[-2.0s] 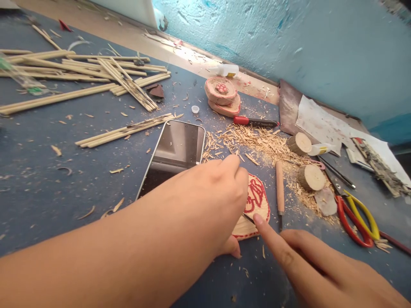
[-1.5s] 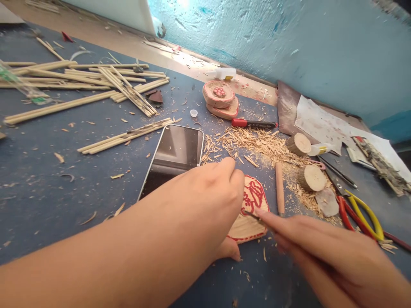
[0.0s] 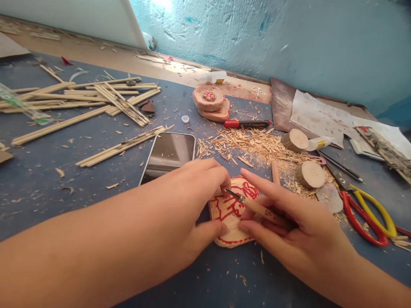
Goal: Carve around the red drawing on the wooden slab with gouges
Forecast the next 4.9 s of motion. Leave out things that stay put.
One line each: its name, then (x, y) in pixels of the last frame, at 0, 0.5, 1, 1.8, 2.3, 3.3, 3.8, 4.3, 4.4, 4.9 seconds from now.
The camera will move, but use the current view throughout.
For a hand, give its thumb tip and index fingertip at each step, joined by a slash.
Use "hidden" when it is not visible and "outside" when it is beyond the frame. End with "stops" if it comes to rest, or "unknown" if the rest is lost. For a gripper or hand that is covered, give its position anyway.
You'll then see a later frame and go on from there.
wood-handled carving gouge: (262, 210) (276, 200) (269, 226) (268, 224) (273, 215) (269, 216) (275, 222) (269, 219) (267, 217) (276, 220)
left hand: (221, 214)/(217, 209) (234, 227)/(226, 202) (222, 244)/(233, 206) (226, 247)/(243, 192) (228, 255)/(239, 195) (225, 259)/(235, 181) (216, 255)/(232, 180) (215, 259)/(233, 183) (217, 259)/(235, 184) (226, 261)/(232, 183)
right hand: (245, 218)/(240, 172) (257, 210)/(242, 182) (284, 214)/(253, 210) (282, 226)/(264, 207) (292, 219)/(271, 213) (274, 221)/(263, 220) (286, 227)/(275, 222) (283, 225)/(270, 222) (272, 219)/(262, 225) (285, 223)/(273, 221)

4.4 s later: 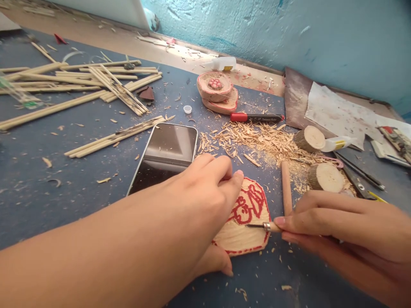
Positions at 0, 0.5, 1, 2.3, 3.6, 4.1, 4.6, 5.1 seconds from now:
wooden slab with red drawing: (243, 217) (242, 216) (244, 218) (249, 223) (257, 224) stops
wood-handled carving gouge: (276, 227) (286, 229) (320, 197) (325, 206) (288, 185) (300, 184) hidden hidden
left hand: (216, 264)/(240, 185) (225, 268)/(236, 183) (224, 254)/(237, 186) (244, 287)/(243, 181) (252, 276)/(243, 181) (263, 240)/(258, 178) (245, 279)/(243, 189) (248, 273)/(243, 188)
right hand: (282, 230)/(269, 235) (296, 235)/(282, 231) (320, 187)/(332, 167) (297, 195)/(338, 192) (271, 161)/(279, 155) (277, 165)/(296, 151) unknown

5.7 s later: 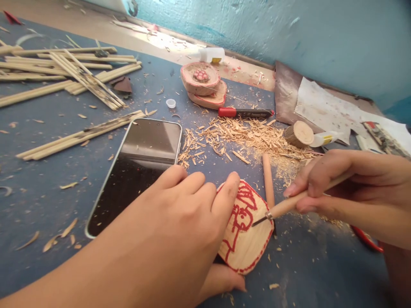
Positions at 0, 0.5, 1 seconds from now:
wood-handled carving gouge: (298, 200) (290, 207) (298, 231)
left hand: (238, 280)/(234, 187) (236, 268)/(232, 184) (236, 255)/(248, 193)
right hand: (290, 203)/(311, 201) (291, 208)/(288, 206) (313, 232)/(285, 223)

